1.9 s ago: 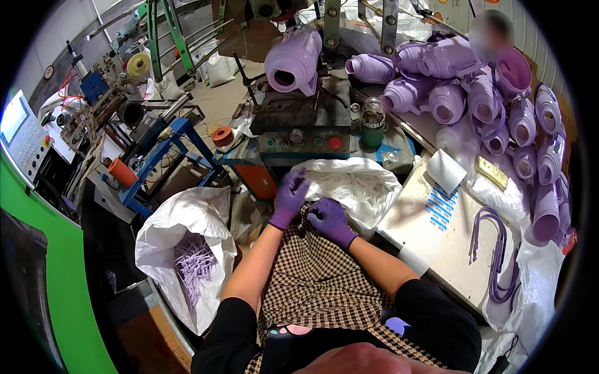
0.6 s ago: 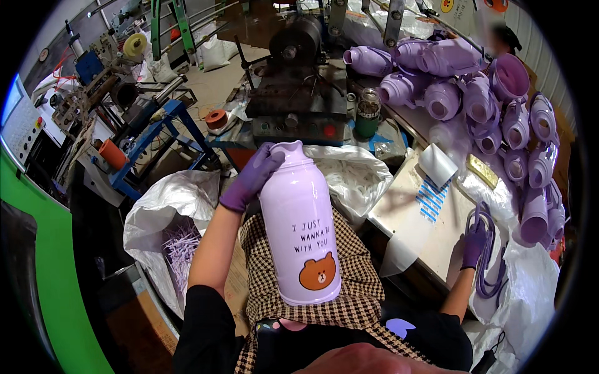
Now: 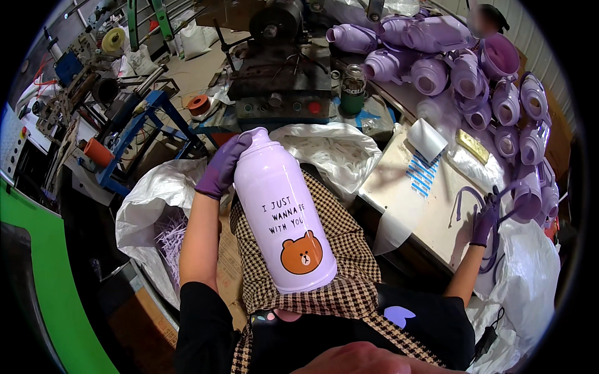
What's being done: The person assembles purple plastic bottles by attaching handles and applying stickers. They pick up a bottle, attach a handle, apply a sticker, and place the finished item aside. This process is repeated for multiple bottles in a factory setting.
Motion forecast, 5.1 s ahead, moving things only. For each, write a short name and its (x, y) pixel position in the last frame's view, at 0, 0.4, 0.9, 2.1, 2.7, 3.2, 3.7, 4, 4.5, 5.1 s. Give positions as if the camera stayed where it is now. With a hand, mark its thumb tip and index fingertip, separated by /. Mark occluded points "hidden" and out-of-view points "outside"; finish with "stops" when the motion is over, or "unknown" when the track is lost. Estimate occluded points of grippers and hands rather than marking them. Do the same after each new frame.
purple bottle with bear print: (284, 213) (291, 210) (282, 214) (299, 207) (306, 211) (529, 179) (569, 161) (556, 149) (553, 168) (551, 172)
curved purple handle: (505, 194) (476, 135) (268, 59) (278, 75) (305, 71) (556, 158) hidden hidden hidden hidden
left hand: (250, 138)/(261, 133) (260, 129)/(268, 128) (237, 143)/(245, 144) (254, 126)/(265, 130) (278, 144)/(276, 127) (245, 202)/(253, 191) (268, 192)/(274, 190) (272, 202)/(276, 199) (285, 204)/(288, 198) (229, 214)/(235, 208)
right hand: (491, 199)/(497, 189) (476, 151)/(476, 136) (310, 118)/(310, 126) (338, 111)/(302, 113) (324, 121)/(301, 122) (510, 198)/(523, 203) (559, 185)/(566, 185) (543, 182)/(551, 178) (536, 177)/(542, 171) (529, 168)/(534, 161)

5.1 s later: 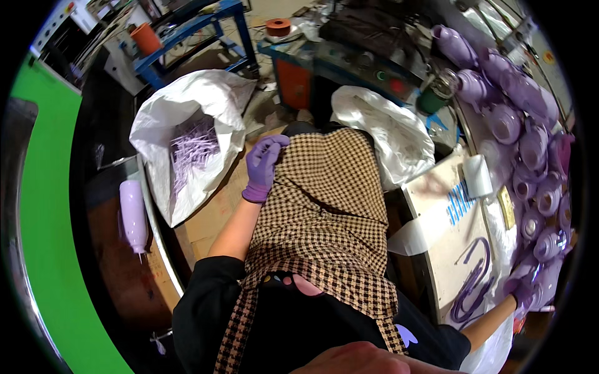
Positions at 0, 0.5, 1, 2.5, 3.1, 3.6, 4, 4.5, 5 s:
purple bottle with duck print: (133, 217) (133, 217) (133, 217) (248, 160) (240, 173) (193, 134) (250, 162) (251, 169) (250, 160)
thin purple plastic sprue: (140, 258) (140, 258) (140, 258) (279, 175) (273, 209) hidden hidden hidden hidden
white plastic ring: hidden hidden hidden hidden hidden hidden hidden (402, 119) (272, 179)
left hand: (275, 145)/(283, 141) (152, 232)/(154, 231) (150, 251)/(152, 252) (297, 183)/(272, 134) (307, 199)/(303, 166) (217, 150)/(198, 129) (260, 184)/(258, 173) (267, 188)/(257, 172) (287, 190)/(268, 148)
right hand: (534, 262)/(540, 261) (451, 185)/(451, 172) (423, 161)/(422, 152) (292, 203)/(293, 171) (284, 221)/(283, 202) (387, 137)/(386, 130) (396, 135)/(399, 134) (400, 125)/(402, 127) (284, 192)/(278, 184)

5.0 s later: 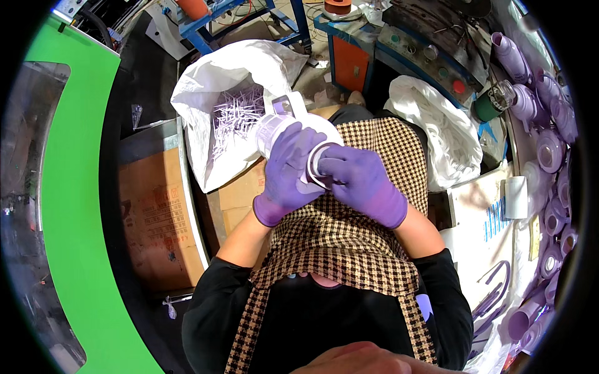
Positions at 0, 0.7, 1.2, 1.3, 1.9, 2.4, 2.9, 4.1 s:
purple bottle with duck print: (295, 140) (316, 130) (351, 128) (354, 129) (361, 134) (353, 126) (373, 17) outside
blue and white sticker: hidden hidden (486, 224) (486, 223) (404, 99) (373, 63) hidden hidden
left hand: (331, 177)/(317, 130) (342, 192)/(341, 159) (320, 224)/(330, 227) (324, 225)/(335, 230) (329, 205)/(351, 227) (315, 197)/(323, 184) (323, 72)/(309, 43) (424, 66)/(421, 30)
right hand: (328, 179)/(322, 170) (362, 199)/(360, 186) (479, 226)/(487, 225) (481, 225)/(487, 226) (411, 95)/(410, 97) (418, 99)/(430, 97) (395, 135)/(399, 130) (391, 136)/(393, 133)

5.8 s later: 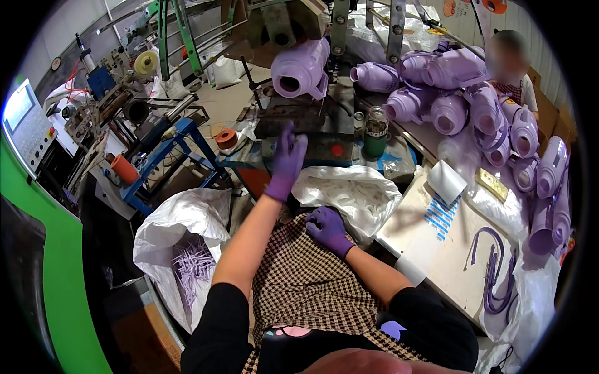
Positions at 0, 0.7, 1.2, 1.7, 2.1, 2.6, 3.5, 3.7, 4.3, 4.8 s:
purple bottle with duck print: (301, 69) (300, 65) (253, 144) (293, 255) (300, 257) (296, 263) (304, 254) (303, 256) (304, 255) (363, 242)
curved purple handle: (490, 235) (490, 235) (490, 235) (509, 207) (311, 101) (245, 330) (284, 121) (285, 123) (297, 119) (372, 264)
left hand: (306, 147)/(294, 132) (290, 72)/(288, 81) (186, 201)/(187, 184) (269, 180)/(283, 176) (265, 175)/(292, 170) (271, 184)/(291, 177) (247, 167)/(252, 188) (255, 166)/(259, 181) (271, 167)/(276, 167) (286, 261)/(270, 225)
right hand: (308, 225)/(311, 221) (310, 225)/(311, 220) (469, 224)/(478, 216) (496, 230)/(499, 224) (360, 148)/(342, 157) (307, 273)/(301, 264) (342, 149)/(312, 156) (342, 154)/(312, 160) (327, 162)/(315, 167) (387, 180)/(379, 172)

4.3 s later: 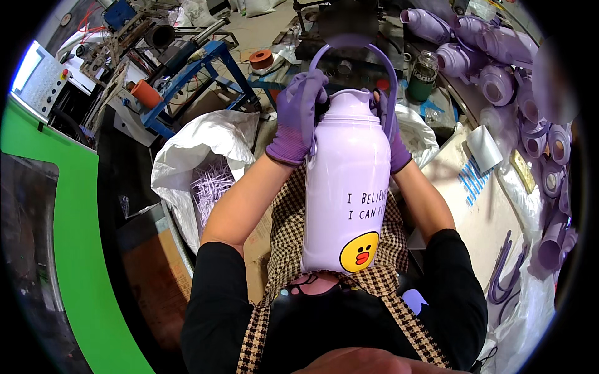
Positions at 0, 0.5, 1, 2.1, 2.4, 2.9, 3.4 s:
purple bottle with duck print: (346, 182) (404, 182) hidden hidden hidden hidden hidden
curved purple handle: (353, 41) (426, 214) hidden hidden hidden hidden hidden
left hand: (323, 82)/(327, 83) (323, 187)/(311, 145) (309, 166)/(314, 161) (347, 189)/(350, 184) (343, 189)/(344, 182) (346, 187)/(348, 180) (343, 190)/(346, 186)
right hand: (376, 93)/(363, 95) (436, 126)/(429, 116) unknown

